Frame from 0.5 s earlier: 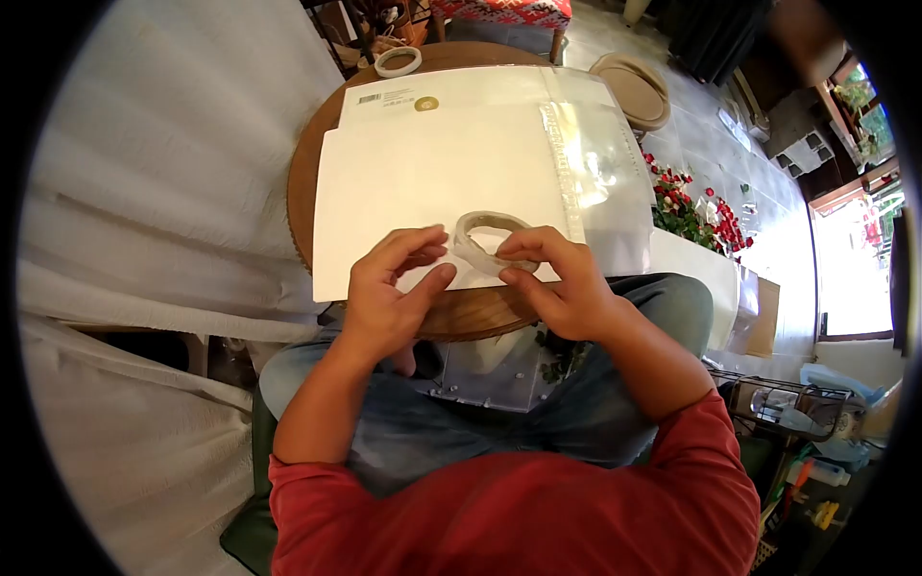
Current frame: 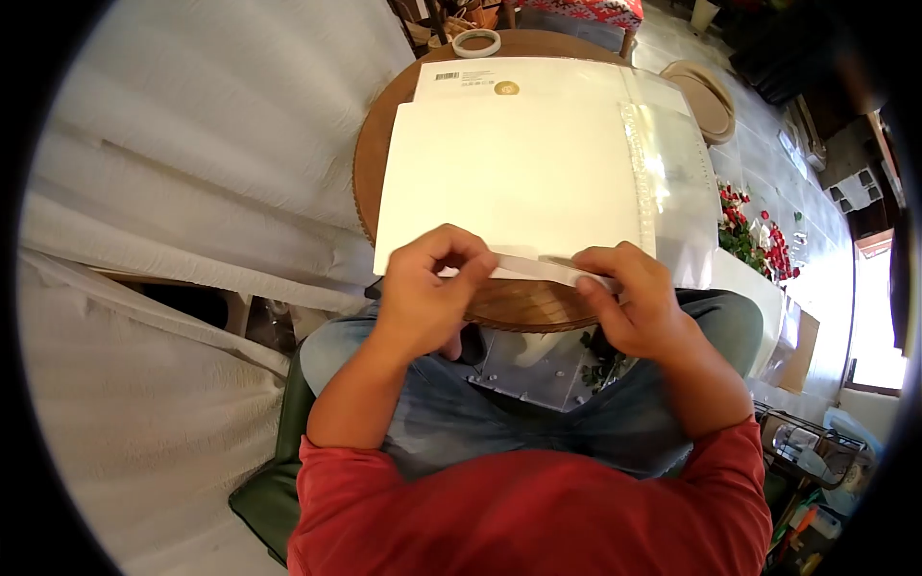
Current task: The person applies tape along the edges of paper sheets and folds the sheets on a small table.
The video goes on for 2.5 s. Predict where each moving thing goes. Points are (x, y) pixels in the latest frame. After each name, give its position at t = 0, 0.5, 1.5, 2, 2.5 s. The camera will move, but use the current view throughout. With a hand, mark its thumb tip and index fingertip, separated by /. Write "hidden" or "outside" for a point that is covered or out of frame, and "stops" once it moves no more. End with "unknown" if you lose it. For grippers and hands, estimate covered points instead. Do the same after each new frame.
roll of white tape: (579, 272) (666, 273) hidden hidden hidden
left hand: (492, 265)/(486, 265) (375, 265)/(372, 267) stops
right hand: (577, 286)/(579, 263) (664, 259)/(661, 247) (669, 273)/(671, 270) stops

